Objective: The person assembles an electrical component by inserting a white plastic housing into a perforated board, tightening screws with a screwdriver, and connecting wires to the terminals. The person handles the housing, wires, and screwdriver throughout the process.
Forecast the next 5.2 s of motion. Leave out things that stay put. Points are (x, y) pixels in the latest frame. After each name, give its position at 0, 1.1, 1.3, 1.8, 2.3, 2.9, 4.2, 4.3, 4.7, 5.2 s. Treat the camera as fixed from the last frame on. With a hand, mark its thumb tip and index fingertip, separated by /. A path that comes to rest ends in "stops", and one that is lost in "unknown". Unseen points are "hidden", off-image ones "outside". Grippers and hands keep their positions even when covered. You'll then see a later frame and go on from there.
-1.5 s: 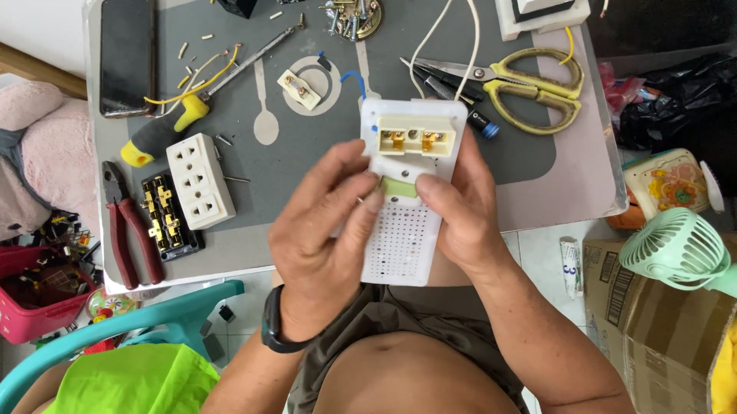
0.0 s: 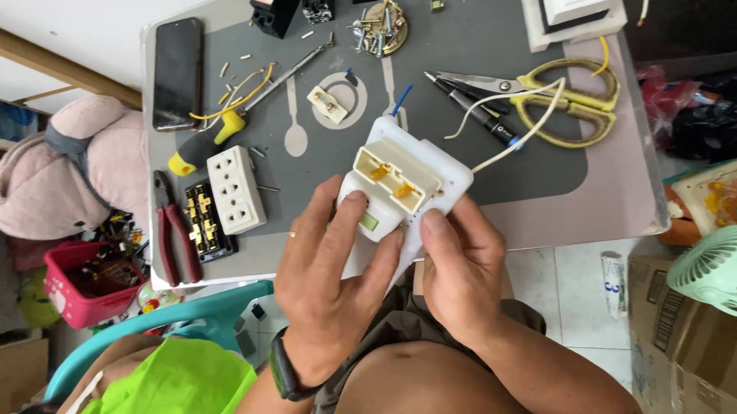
white perforated board with fuse holder and wires: (403, 207) (382, 255) (391, 245) (387, 233) (377, 250) (375, 247) (360, 263) (363, 260) (368, 249) (370, 243)
white switch housing with green rocker: (371, 209) (347, 231) (336, 231) (328, 233) (326, 221) (318, 241) (327, 250) (330, 251) (356, 237) (367, 226)
left hand: (392, 226)/(355, 200) (362, 262)/(327, 222) (348, 262)/(314, 221) (343, 267)/(311, 223) (333, 247)/(307, 202) (327, 274)/(297, 227) (358, 265)/(300, 241) (364, 262)/(303, 240) (383, 240)/(337, 223) (387, 232)/(350, 217)
right hand: (432, 214)/(422, 175) (400, 243)/(403, 202) (416, 226)/(414, 194) (407, 227)/(417, 177) (392, 215)/(396, 176) (393, 243)/(400, 193) (388, 225)/(379, 199) (394, 221)/(379, 197) (388, 241)/(387, 180) (374, 230)/(380, 163)

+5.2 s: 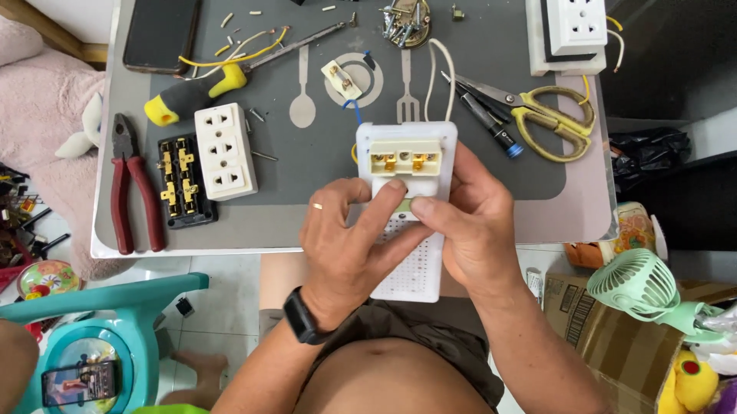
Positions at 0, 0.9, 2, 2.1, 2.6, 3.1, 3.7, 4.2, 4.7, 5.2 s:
white perforated board with fuse holder and wires: (405, 216) (403, 214) (406, 195) (403, 191) (399, 180) (393, 182) (397, 181) (397, 185) stops
white switch housing with green rocker: (404, 199) (398, 189) (393, 151) (394, 149) stops
black precision screwdriver with blue cap: (486, 118) (486, 118) (486, 118) (486, 118) (493, 112) (529, 127) (461, 105) (377, 95) (415, 112) (424, 94)
left hand: (422, 207)/(394, 186) (401, 203)/(383, 174) (406, 163)/(382, 136) (408, 162)/(384, 137) (404, 161)/(381, 130) (404, 159)/(378, 128) (407, 158)/(383, 126) (406, 158)/(377, 125) (400, 158)/(371, 127) (400, 161)/(374, 130)
right hand: (417, 202)/(421, 139) (413, 187)/(405, 125) (416, 144)/(439, 163) (500, 117)/(510, 99) (519, 139)/(527, 128) (605, 127)/(587, 108) (495, 99)/(492, 82) (432, 114)/(430, 91) (415, 110)/(413, 102) (402, 85)/(421, 82)

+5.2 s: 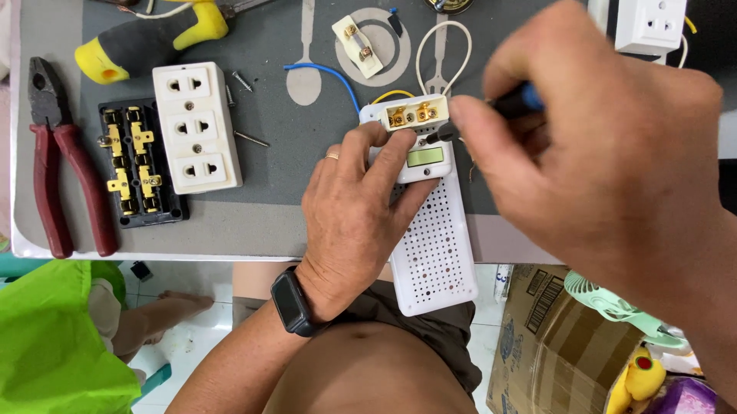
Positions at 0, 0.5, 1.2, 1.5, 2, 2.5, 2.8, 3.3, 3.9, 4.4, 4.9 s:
white perforated board with fuse holder and wires: (421, 207) (422, 207) (419, 206) (423, 210) (424, 216) (430, 242) (441, 227) (424, 258) (422, 240) (429, 224) (432, 221)
white switch housing with green rocker: (424, 158) (422, 158) (422, 156) (423, 158) (407, 166) (419, 174) (427, 178) hidden hidden (419, 170) (423, 168)
black precision screwdriver with blue cap: (497, 112) (487, 109) (472, 104) hidden hidden hidden hidden hidden hidden hidden hidden
left hand: (434, 176)/(408, 136) (433, 175)/(406, 132) (434, 171)/(405, 133) (434, 176)/(410, 132) (424, 176)/(400, 139) (407, 189)/(391, 164) (444, 185)/(421, 146) (377, 198)/(374, 208) (394, 186)/(383, 194) (434, 186)/(406, 144) (433, 185)/(409, 146)
right hand: (469, 94)/(504, 101) (446, 105)/(466, 123) (456, 69)/(478, 104) (457, 101)/(469, 112) unknown

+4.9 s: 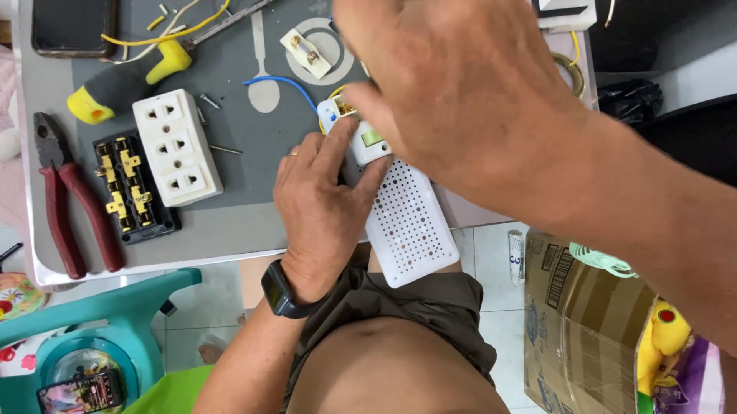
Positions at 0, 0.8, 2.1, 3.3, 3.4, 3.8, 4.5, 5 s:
white perforated board with fuse holder and wires: (390, 187) (389, 177) (406, 206) (404, 176) (401, 177) (396, 176) (393, 182) (397, 186)
white switch housing with green rocker: (372, 140) (375, 129) hidden (391, 128) (389, 126) (383, 126) (378, 133) (382, 137)
black precision screwdriver with blue cap: hidden hidden hidden hidden hidden hidden (371, 99) (429, 73)
left hand: (386, 155)/(353, 121) (380, 148)/(347, 111) (382, 157)/(349, 182) (382, 155)/(366, 114) (379, 153)/(363, 111) (375, 154)/(355, 111) (368, 160)/(351, 118) (374, 162)/(355, 123)
right hand: (358, 88)/(378, 25) (387, 67)/(444, 22) (416, 77)/(396, 77) unknown

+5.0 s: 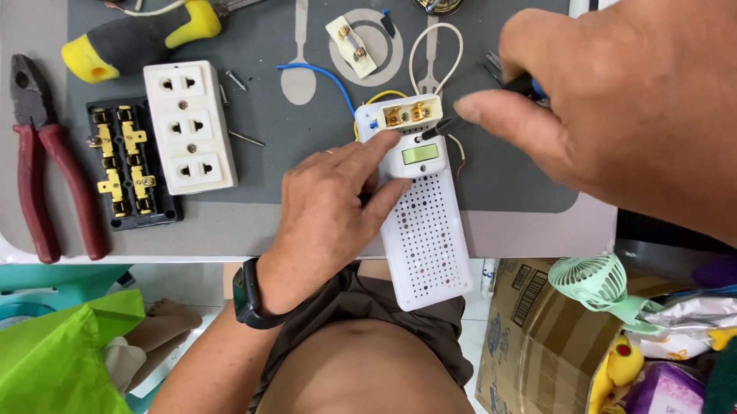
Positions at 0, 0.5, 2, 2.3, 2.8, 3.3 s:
white perforated board with fuse holder and wires: (417, 204) (415, 206) (438, 206) (438, 206) (442, 208) (444, 205)
white switch housing with green rocker: (418, 155) (415, 159) (463, 161) (461, 162) (455, 160) (455, 161)
black precision screwdriver with blue cap: (489, 103) (472, 109) (559, 177) (559, 180) (580, 176) (523, 254)
left hand: (404, 179)/(392, 135) (399, 184)/(390, 138) (400, 162)/(415, 186) (417, 171)/(418, 194) (440, 184)/(452, 152) (411, 176)/(481, 147)
right hand: (467, 104)/(551, 89) (447, 96)/(522, 82) (596, 189)/(577, 188) (595, 191)/(577, 192) (618, 195)/(592, 184) (482, 301)/(511, 300)

